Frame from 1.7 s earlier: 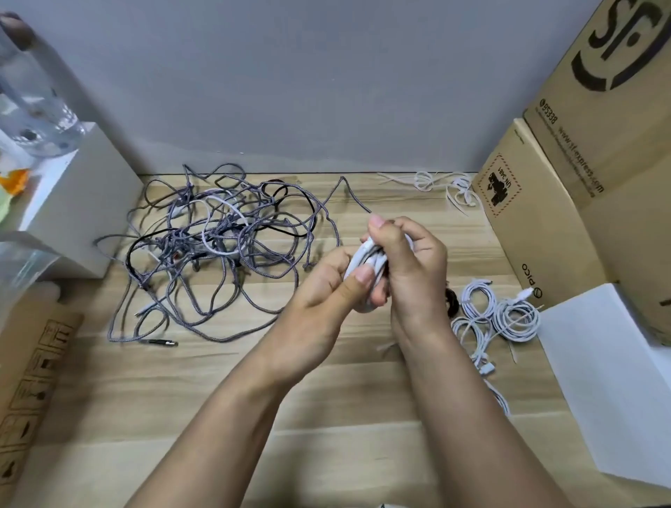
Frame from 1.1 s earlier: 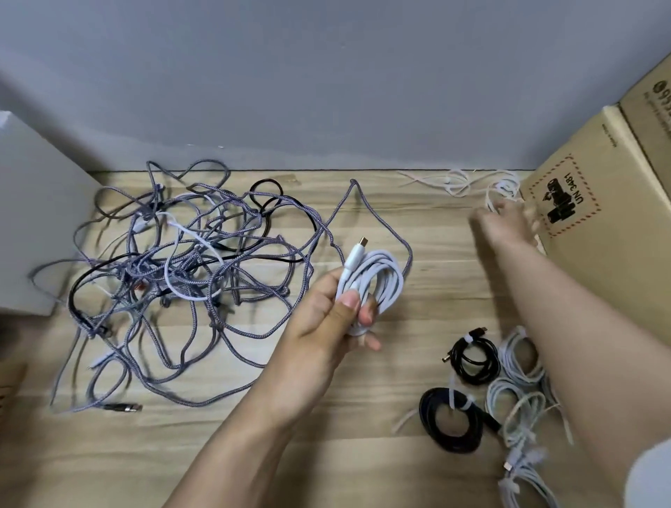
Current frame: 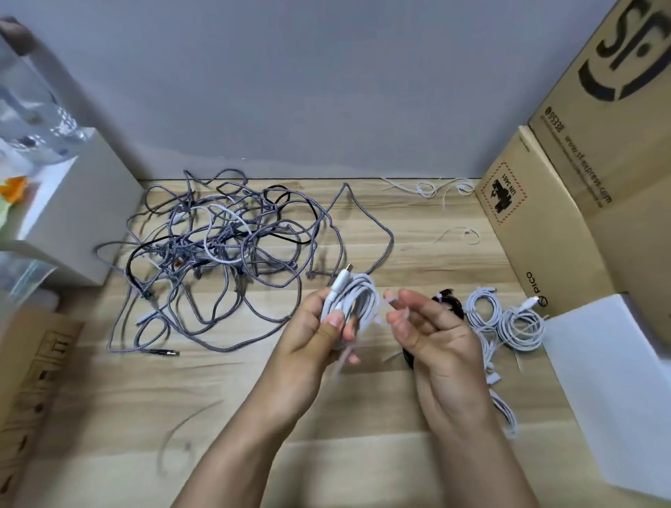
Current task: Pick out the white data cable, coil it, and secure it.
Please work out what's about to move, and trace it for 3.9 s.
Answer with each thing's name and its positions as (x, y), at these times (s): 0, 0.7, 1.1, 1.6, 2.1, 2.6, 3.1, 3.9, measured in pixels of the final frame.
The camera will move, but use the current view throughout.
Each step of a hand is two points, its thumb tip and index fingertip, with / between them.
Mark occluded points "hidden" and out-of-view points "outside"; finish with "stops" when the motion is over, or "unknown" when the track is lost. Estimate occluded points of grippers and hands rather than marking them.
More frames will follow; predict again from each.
white data cable: (354, 302) (356, 328) (361, 330) (376, 339) (391, 341) (369, 342) (371, 351) (372, 351)
white cable tie: (367, 325) (411, 412) (402, 417) (371, 323) (374, 311) (329, 326) (337, 344) (373, 371)
left hand: (345, 315)/(361, 293) (351, 346)/(367, 320) (361, 345)/(373, 317) (377, 358)/(390, 332) (383, 369)/(404, 329) (363, 355)/(383, 336) (376, 363)/(397, 345) (362, 359)/(378, 367)
right hand: (401, 337)/(395, 297) (396, 341)/(386, 321) (372, 346)/(375, 335) (381, 352)/(391, 359) (388, 358)/(404, 367) (380, 364)/(368, 362) (353, 364)/(362, 370) (385, 373)/(400, 436)

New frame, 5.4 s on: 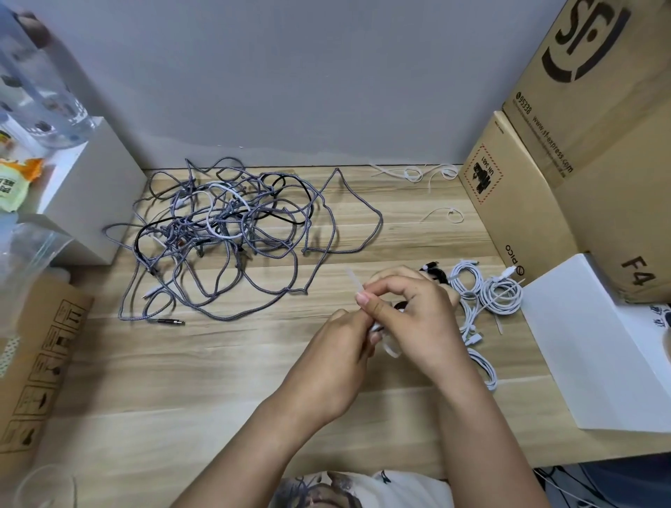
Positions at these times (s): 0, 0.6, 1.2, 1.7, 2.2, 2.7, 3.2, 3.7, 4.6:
white data cable: (382, 333) (366, 307) (392, 346) (386, 329) (389, 310) (373, 314) (373, 319) (372, 332) (355, 333)
white cable tie: (367, 299) (392, 272) (443, 258) (453, 261) (428, 275) (400, 311) (398, 330) (389, 348) hidden
left hand: (376, 321)/(389, 324) (363, 316)/(373, 323) (396, 313)/(428, 306) (387, 276)/(402, 310) (386, 277)/(411, 286) (374, 334)/(394, 327) (389, 359)/(394, 363) (393, 370)/(380, 375) (378, 382)/(381, 380)
right hand: (352, 289)/(351, 295) (392, 279)/(386, 297) (424, 235)/(409, 258) (457, 207)/(440, 232) (468, 204)/(446, 220) (418, 307)/(430, 320) (407, 335)/(429, 345) (388, 352)/(409, 365) (359, 340)/(359, 349)

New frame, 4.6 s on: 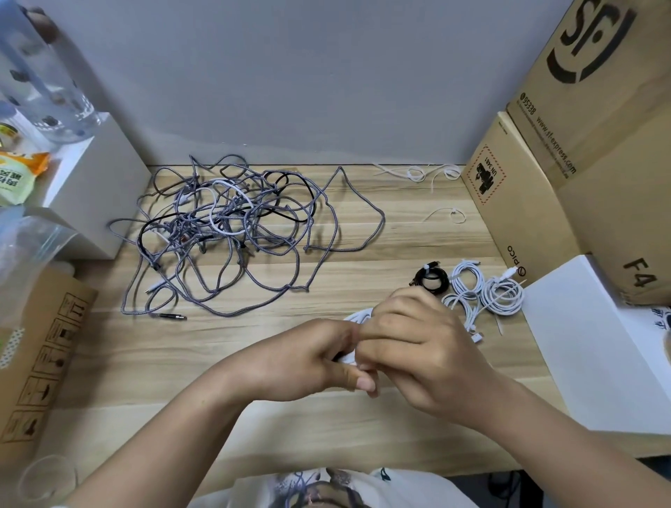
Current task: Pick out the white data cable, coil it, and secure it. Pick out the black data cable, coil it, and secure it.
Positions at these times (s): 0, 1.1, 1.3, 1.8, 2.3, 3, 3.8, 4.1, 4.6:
white data cable: (356, 330) (413, 369) (410, 366) (409, 364) (405, 360) stops
black data cable: (215, 215) (215, 215) (215, 215) (215, 215) (215, 215) (215, 215) (215, 215) (215, 215) (245, 208)
white cable tie: (48, 471) (48, 471) (48, 471) (48, 471) (48, 471) (122, 407) (431, 197) (453, 187) (453, 187)
left hand: (378, 378)/(381, 376) (419, 353)/(413, 350) (410, 356)/(403, 362) (378, 349)/(383, 342) (112, 385)/(133, 355) (119, 397)/(119, 405) (312, 268)/(308, 260) (307, 286)/(307, 277) (305, 326)/(304, 296)
right hand: (360, 336)/(359, 345) (419, 346)/(409, 347) (412, 355)/(410, 349) (411, 357)/(429, 327) (162, 388)/(154, 371) (128, 388)/(140, 383) (425, 203)/(433, 213) (354, 243)/(363, 228) (269, 218)/(267, 222)

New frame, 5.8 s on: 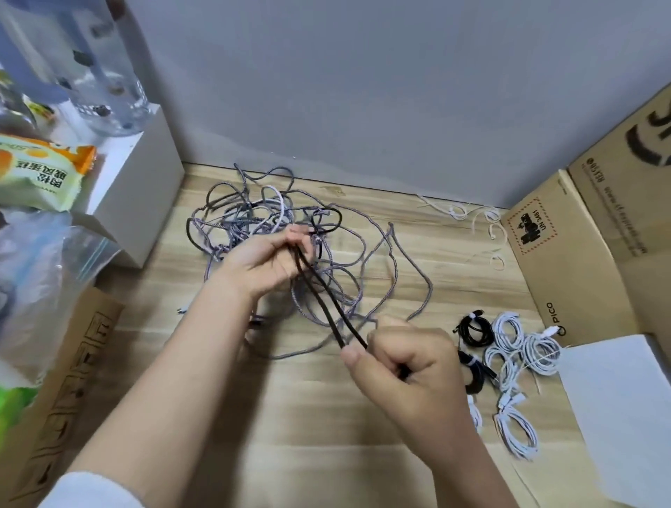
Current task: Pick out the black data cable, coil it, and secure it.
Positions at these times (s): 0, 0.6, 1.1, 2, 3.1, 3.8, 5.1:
black data cable: (333, 306) (325, 322) (357, 316) (364, 409) (370, 411) (367, 421) (417, 462)
tangle of gray cables: (278, 246) (251, 263) (267, 267) (285, 294) stops
left hand: (318, 239)/(304, 226) (334, 257)/(350, 260) (296, 214)/(298, 209) (349, 321)/(359, 368) (344, 353)/(363, 352) (365, 340)/(295, 302) (419, 403)/(420, 437)
right hand: (345, 349)/(408, 384) (321, 282)/(317, 259) (355, 296)/(374, 339) (346, 378)/(354, 408) (348, 372)/(346, 347) (354, 370)/(352, 389) (378, 357)/(364, 385)

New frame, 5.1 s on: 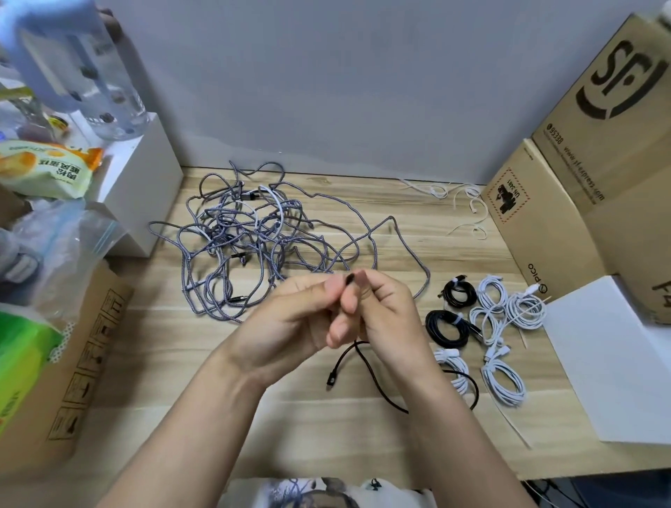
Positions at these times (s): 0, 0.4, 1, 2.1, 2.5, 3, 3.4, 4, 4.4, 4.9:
black data cable: (362, 340) (352, 341) (350, 321) (359, 303) (341, 282) (352, 302) (349, 314) (322, 260) (334, 276) (364, 313)
left hand: (350, 280)/(355, 309) (318, 227)/(343, 237) (313, 257)/(344, 236) (350, 264)/(368, 298) (343, 241)/(365, 239) (361, 277)/(367, 237) (352, 262)/(369, 329) (328, 228)/(341, 219) (345, 256)/(356, 236) (368, 288)/(386, 316)
right hand: (330, 268)/(326, 301) (324, 303)/(310, 329) (331, 316)/(328, 329) (362, 261)/(347, 260) (349, 282)/(334, 293) (335, 317)/(347, 309) (349, 286)/(353, 272) (326, 309)/(311, 324) (343, 303)/(345, 296) (376, 263)/(369, 270)

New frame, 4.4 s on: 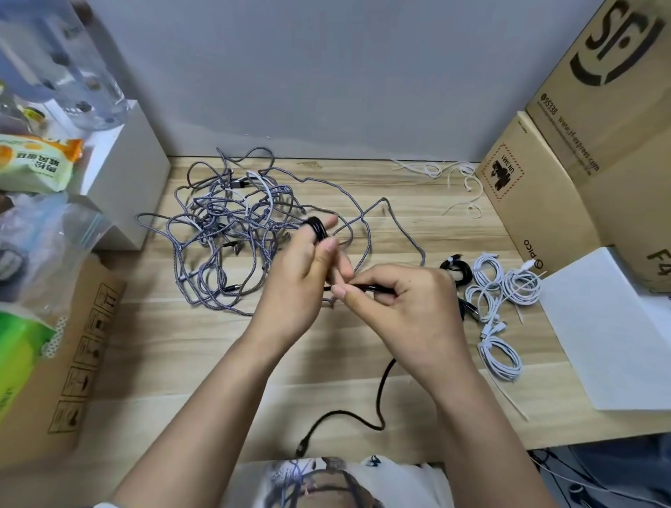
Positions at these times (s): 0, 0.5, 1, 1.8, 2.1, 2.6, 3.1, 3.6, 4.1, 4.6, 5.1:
black data cable: (323, 257) (353, 292) (310, 239) (353, 303) (310, 229) (326, 267) (358, 292) (366, 280) (336, 218) (332, 211) (322, 235)
white cable tie: (468, 208) (468, 208) (468, 208) (468, 208) (468, 208) (468, 208) (468, 208) (468, 208) (468, 208) (455, 204) (382, 206)
left hand: (334, 236)/(345, 216) (354, 266)/(374, 293) (321, 214)/(342, 190) (349, 279)/(355, 316) (291, 198)/(325, 208) (339, 257)/(349, 258) (358, 268)/(363, 313) (363, 244)/(379, 285) (323, 195)/(321, 225) (319, 190)/(318, 219) (311, 212)/(312, 237)
right hand: (332, 283)/(334, 276) (363, 240)/(357, 248) (317, 297)/(313, 321) (363, 274)/(357, 279) (339, 286)/(328, 309) (325, 308)/(323, 306) (374, 254)/(347, 292) (345, 247)/(376, 289) (393, 184)/(385, 193) (451, 225)/(458, 218) (401, 202)/(395, 195)

